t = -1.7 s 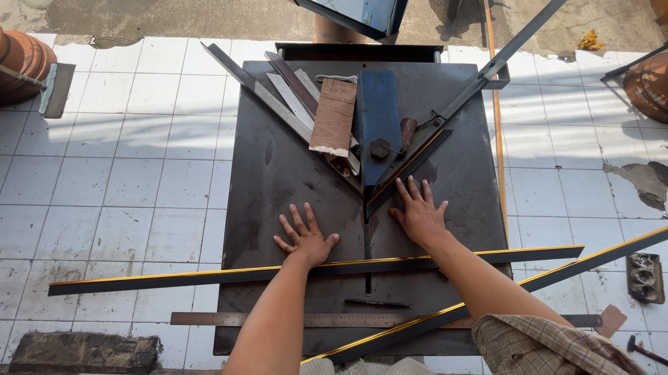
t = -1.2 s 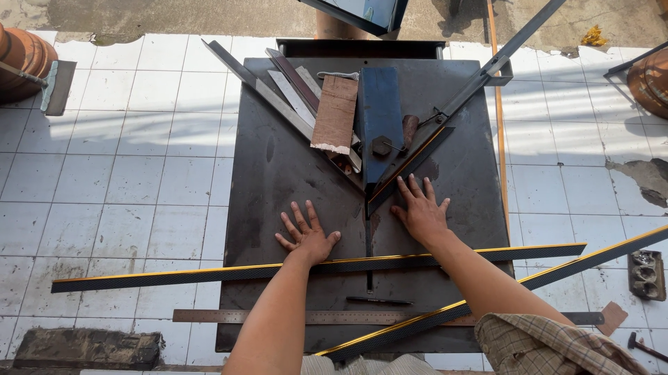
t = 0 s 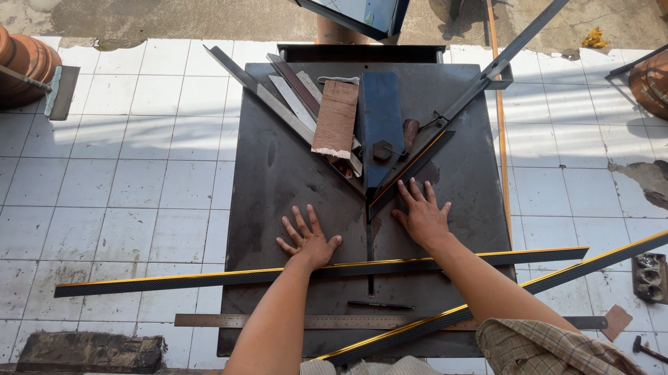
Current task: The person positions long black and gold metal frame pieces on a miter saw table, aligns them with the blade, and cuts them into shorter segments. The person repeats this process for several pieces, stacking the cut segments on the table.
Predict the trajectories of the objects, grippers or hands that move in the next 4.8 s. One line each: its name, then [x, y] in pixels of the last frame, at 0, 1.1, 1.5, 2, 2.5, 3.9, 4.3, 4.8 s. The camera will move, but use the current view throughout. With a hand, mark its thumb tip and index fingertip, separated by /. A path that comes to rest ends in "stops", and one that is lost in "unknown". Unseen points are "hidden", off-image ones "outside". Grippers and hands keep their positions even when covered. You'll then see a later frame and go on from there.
short black and gold frame piece: [412, 171] [413, 156] [414, 170] [416, 170] [416, 171] [415, 160] stops
left hand: [340, 237]/[309, 207] [341, 222]/[311, 192] [340, 238]/[310, 207] [338, 225]/[326, 207] [463, 163]/[439, 149] [452, 168]/[441, 143] stops
right hand: [394, 210]/[399, 182] [393, 194]/[398, 167] [397, 210]/[398, 182] [414, 205]/[400, 185] [414, 200]/[404, 180] [478, 74]/[485, 71] [489, 64]/[475, 74] [492, 62]/[487, 60]

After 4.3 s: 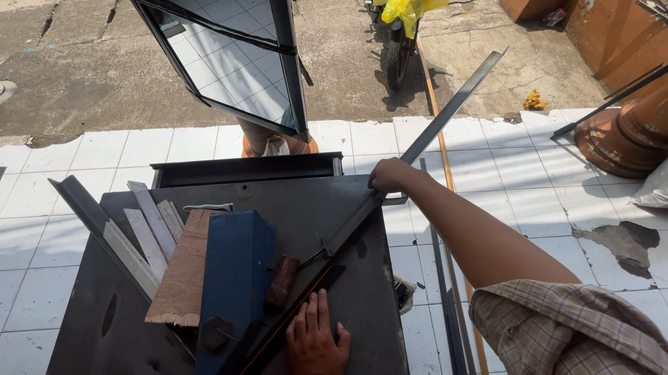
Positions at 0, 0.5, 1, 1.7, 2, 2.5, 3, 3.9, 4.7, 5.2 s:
metal sliding stop block: [391, 192] [392, 189] [376, 209] [350, 236] [351, 242] [345, 247] [346, 246] [345, 242] [347, 246] [347, 248]
right hand: [380, 181]/[370, 189] [385, 176]/[382, 173] [360, 186]/[360, 177] [319, 255]/[333, 232] [327, 223]/[334, 214] [327, 238]/[328, 231] [318, 250]/[336, 241] [333, 253]/[331, 238] [339, 233]/[358, 230] [338, 237]/[353, 237]

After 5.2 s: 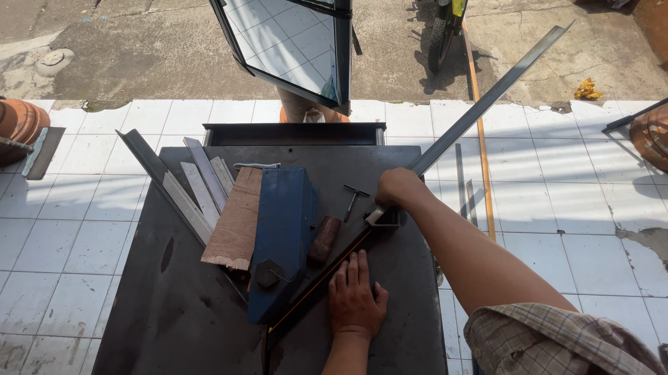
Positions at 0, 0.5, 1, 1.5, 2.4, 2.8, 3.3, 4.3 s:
short black and gold frame piece: [320, 279] [320, 279] [319, 281] [285, 311] [287, 311] [307, 313] outside outside
long black and gold frame strip: hidden hidden outside outside outside outside outside [244, 373]
plywood scrap: [234, 219] [234, 219] [234, 219] [231, 224] outside hidden hidden hidden
left hand: [376, 286]/[362, 251] [376, 285]/[361, 251] [374, 284]/[359, 254] [201, 274]/[184, 272] outside outside outside outside
right hand: [377, 203]/[392, 204] [385, 198]/[386, 201] [380, 210]/[386, 208] [297, 284]/[278, 308] [247, 353]/[249, 367] [281, 363]/[274, 327] outside outside

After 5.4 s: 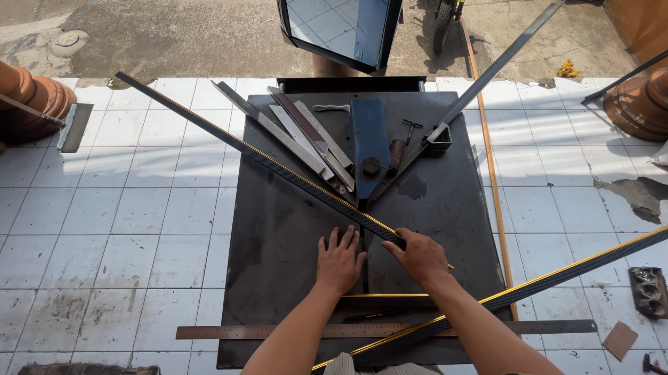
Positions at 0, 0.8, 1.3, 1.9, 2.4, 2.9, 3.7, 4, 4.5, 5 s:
long black and gold frame strip: [287, 174] [258, 150] [256, 129] [255, 126] [257, 130] [258, 130] [258, 129] [259, 130] [259, 123] [256, 121]
left hand: [363, 252]/[357, 235] [363, 240]/[347, 214] [335, 213]/[321, 188] [338, 201]/[310, 178] [340, 205]/[316, 181] unknown
right hand: [386, 242]/[396, 232] [385, 240]/[379, 227] [402, 227]/[404, 209] [395, 231]/[404, 210] [396, 233]/[404, 211] unknown

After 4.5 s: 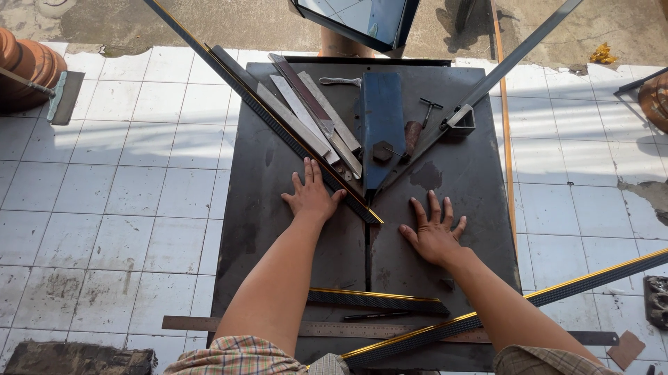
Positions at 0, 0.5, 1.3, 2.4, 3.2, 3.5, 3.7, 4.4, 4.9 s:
long black and gold frame strip: [255, 102] [251, 99] [246, 103] [242, 99] [239, 101] [237, 103] [238, 104] [244, 93] [243, 92]
small triangular black and gold offcut: hidden [375, 220] [375, 220] [451, 210] stops
right hand: [401, 226]/[413, 201] [400, 223]/[411, 199] [400, 230]/[403, 222] [440, 216]/[449, 209] [396, 235]/[410, 228] [392, 239]/[411, 231] [392, 241]/[410, 232] [394, 218]/[410, 209] [395, 220]/[409, 214]

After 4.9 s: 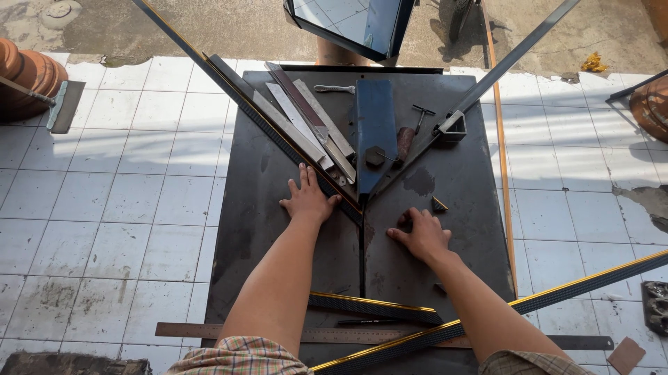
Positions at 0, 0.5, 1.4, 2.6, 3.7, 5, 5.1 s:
short black and gold frame piece: [371, 307] [371, 307] [371, 307] [377, 295] [390, 294] stops
long black and gold frame strip: [238, 104] [235, 124] [237, 290] [251, 312] [275, 308] [312, 286] [314, 284]
left hand: [337, 197]/[309, 170] [334, 241]/[321, 197] [325, 256]/[333, 236] [326, 266]/[336, 250] [345, 274]/[350, 261] [342, 265]/[342, 253] [342, 263]/[343, 252]
right hand: [389, 230]/[404, 223] [394, 250]/[406, 243] [465, 202]/[468, 201] [371, 315]/[350, 302] [379, 270]/[387, 247] [397, 215]/[412, 188] [397, 212]/[412, 187]

